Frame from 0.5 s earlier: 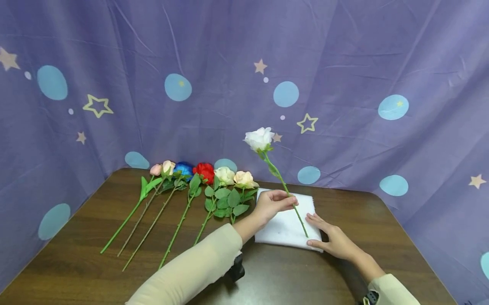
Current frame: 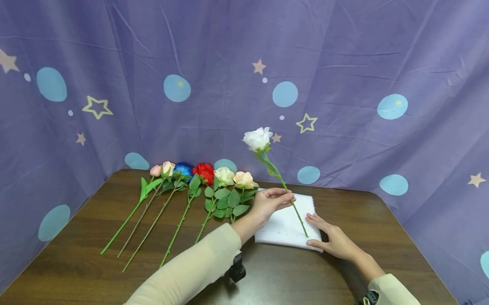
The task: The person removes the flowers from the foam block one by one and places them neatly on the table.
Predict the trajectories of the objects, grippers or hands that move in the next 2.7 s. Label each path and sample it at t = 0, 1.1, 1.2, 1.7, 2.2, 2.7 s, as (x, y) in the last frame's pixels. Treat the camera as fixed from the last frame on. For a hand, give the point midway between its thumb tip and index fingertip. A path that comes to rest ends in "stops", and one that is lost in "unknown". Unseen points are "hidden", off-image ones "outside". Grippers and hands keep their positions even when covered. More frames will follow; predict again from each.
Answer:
white rose: (277, 174) (290, 171) (285, 170) (261, 180) (258, 189) (257, 206)
left hand: (286, 194) (295, 199) (293, 193) (266, 191) (257, 201) (254, 218)
right hand: (301, 230) (301, 230) (301, 229) (301, 230) (302, 230) (312, 232)

